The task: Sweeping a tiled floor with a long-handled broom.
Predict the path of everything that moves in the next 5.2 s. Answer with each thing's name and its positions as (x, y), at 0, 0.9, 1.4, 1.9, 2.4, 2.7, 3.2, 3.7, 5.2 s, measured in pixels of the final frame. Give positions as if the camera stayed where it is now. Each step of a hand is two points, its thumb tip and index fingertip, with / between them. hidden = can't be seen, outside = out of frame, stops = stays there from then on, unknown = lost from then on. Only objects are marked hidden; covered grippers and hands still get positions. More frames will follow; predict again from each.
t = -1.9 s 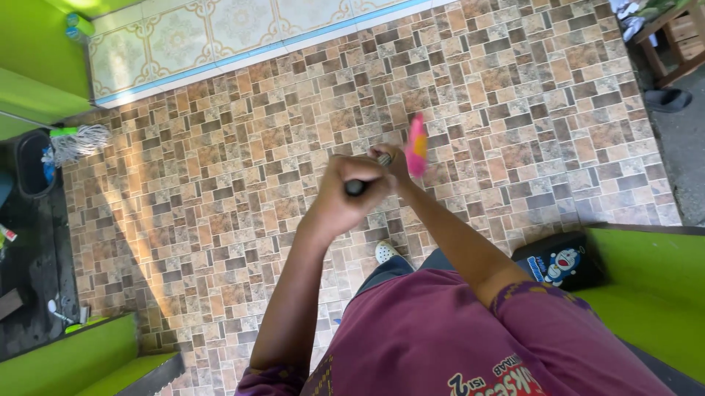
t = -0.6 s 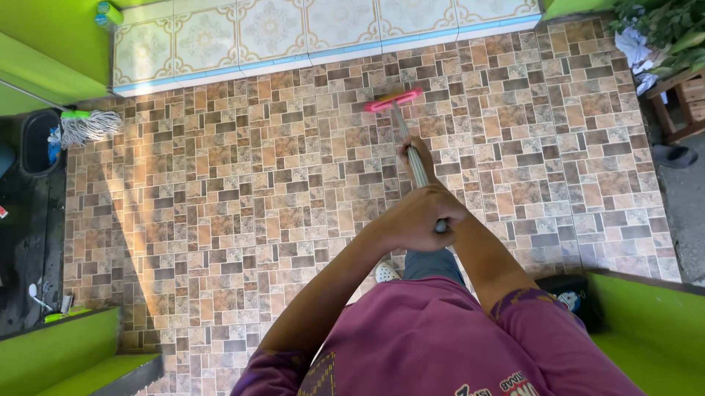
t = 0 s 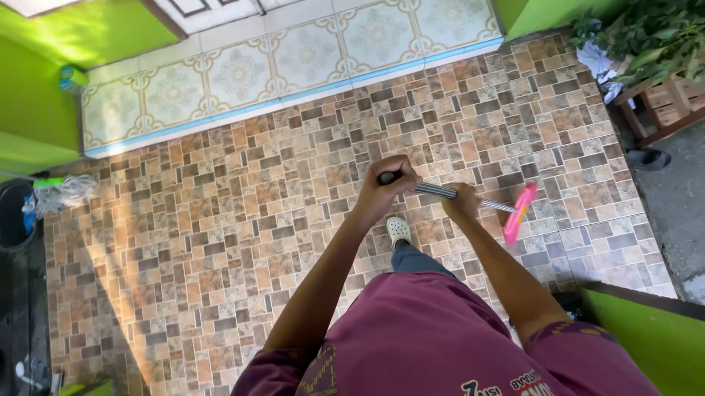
pink broom with long metal handle: (465, 198) (366, 115) (495, 92) (375, 107) (273, 135) (248, 140) (295, 173) (151, 198) (222, 168)
left hand: (416, 178)/(410, 184) (365, 128)/(347, 141) (479, 111)/(470, 118) (362, 116)/(354, 132) (281, 156)/(272, 171) (251, 190)/(233, 209) (247, 212)/(235, 222) (129, 267)/(103, 284) (160, 227)/(139, 236)
right hand: (446, 192)/(449, 193) (363, 134)/(367, 136) (464, 115)/(477, 110) (362, 126)/(364, 124) (275, 158)/(279, 155) (257, 160)/(268, 164) (299, 179)/(305, 179) (171, 206)/(188, 208) (237, 170)/(250, 177)

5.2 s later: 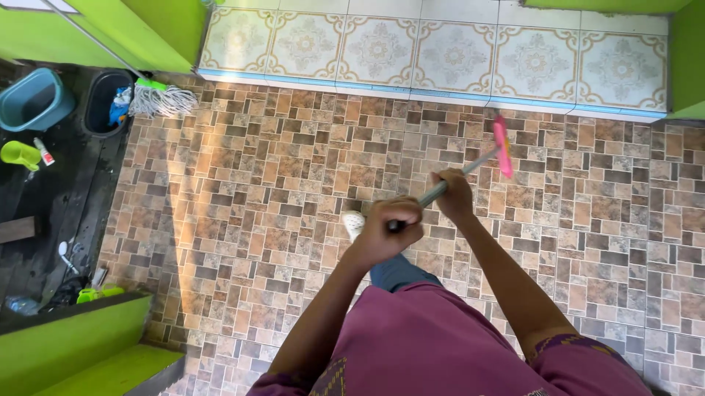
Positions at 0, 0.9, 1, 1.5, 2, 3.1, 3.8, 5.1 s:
pink broom with long metal handle: (455, 177) (275, 122) (253, 117) (279, 133) (222, 152) (223, 115) (61, 74) outside
left hand: (419, 226)/(399, 228) (235, 153)/(220, 158) (224, 151)/(204, 155) (204, 164)/(181, 164) (137, 171)/(119, 168) (146, 128)/(141, 126) outside outside
right hand: (431, 174)/(437, 184) (266, 140)/(275, 146) (249, 141)/(259, 146) (290, 149)/(290, 147) (233, 155)/(240, 160) (245, 125)/(253, 134) (96, 94)/(113, 103) (43, 123)/(57, 128)

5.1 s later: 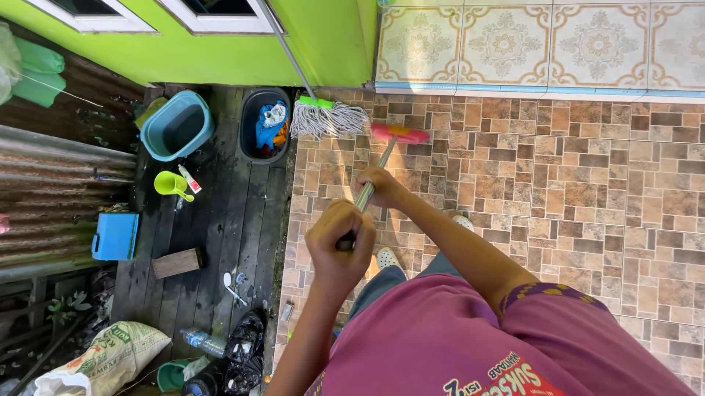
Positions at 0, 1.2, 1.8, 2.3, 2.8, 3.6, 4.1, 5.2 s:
pink broom with long metal handle: (378, 172) (482, 201) (517, 246) (398, 251) (402, 254) (491, 181) (499, 229) (488, 293)
left hand: (360, 212)/(346, 231) (517, 293)/(497, 310) (567, 344)/(550, 355) (488, 359)/(474, 386) (452, 341)/(435, 353) (528, 265)/(520, 268) (526, 310)/(512, 311) (614, 395)/(599, 394)
right hand: (353, 186)/(368, 190) (430, 204)/(444, 212) (462, 249)/(476, 250) (367, 257)/(378, 257) (378, 270)/(391, 263) (456, 198)/(455, 188) (459, 244)/(465, 237) (464, 279)/(475, 276)

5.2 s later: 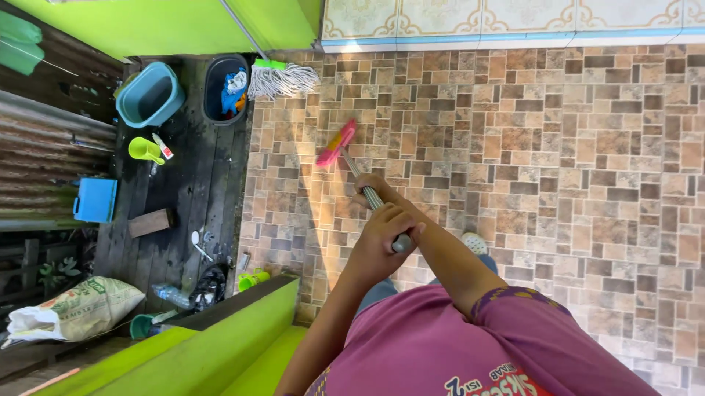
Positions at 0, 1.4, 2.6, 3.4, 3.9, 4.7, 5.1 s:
pink broom with long metal handle: (358, 176) (528, 134) (535, 136) (484, 165) (634, 158) outside outside
left hand: (423, 228)/(412, 228) (588, 197)/(572, 196) (568, 208)/(559, 203) (571, 218)/(557, 219) outside outside outside
right hand: (364, 187)/(372, 182) (480, 160)/(492, 161) (481, 159)/(492, 161) (472, 191)/(484, 181) (590, 182)/(603, 172) (704, 174)/outside (682, 183)/(697, 176)

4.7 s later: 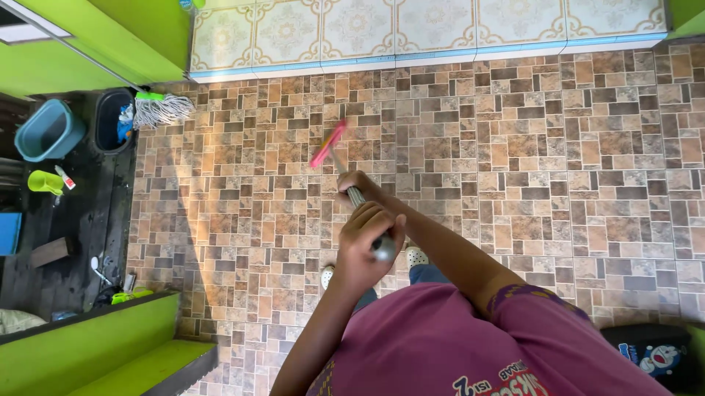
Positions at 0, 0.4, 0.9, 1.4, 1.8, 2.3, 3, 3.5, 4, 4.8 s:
pink broom with long metal handle: (348, 181) (389, 184) (420, 138) (423, 109) (427, 136) (421, 119) (391, 174) (379, 185) (512, 170) (537, 195)
left hand: (403, 220)/(392, 231) (445, 218)/(429, 227) (464, 213)/(455, 214) (441, 155)/(438, 153) (459, 183)/(436, 188) (445, 171)/(433, 176) (418, 240)/(390, 258) (441, 237)/(430, 247) (614, 217)/(592, 231) (666, 225)/(657, 236)
right hand: (341, 204)/(350, 201) (384, 205)/(392, 199) (394, 168)/(408, 173) (412, 146)/(410, 128) (395, 151)/(407, 157) (400, 134)/(406, 138) (365, 192)/(379, 196) (369, 209)/(377, 207) (481, 199)/(490, 192) (504, 221)/(522, 215)

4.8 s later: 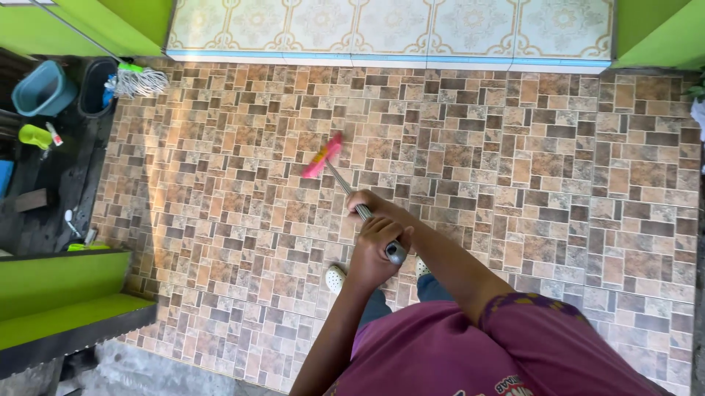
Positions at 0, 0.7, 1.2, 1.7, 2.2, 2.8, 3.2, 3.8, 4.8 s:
pink broom with long metal handle: (349, 192) (460, 189) (453, 131) (451, 172) (419, 185) (458, 199) (427, 205) (423, 202) (605, 204)
left hand: (410, 229)/(402, 238) (486, 248)/(468, 256) (463, 192)/(465, 188) (451, 238)/(443, 235) (421, 262)/(405, 265) (459, 255)/(445, 260) (450, 308)/(437, 315) (526, 276)/(514, 269) outside
right hand: (352, 217)/(366, 213) (433, 219)/(441, 212) (438, 150)/(438, 148) (420, 189)/(424, 191) (379, 202)/(391, 209) (427, 231)/(434, 219) (403, 202)/(413, 205) (408, 203)/(417, 203) (512, 207)/(529, 214)

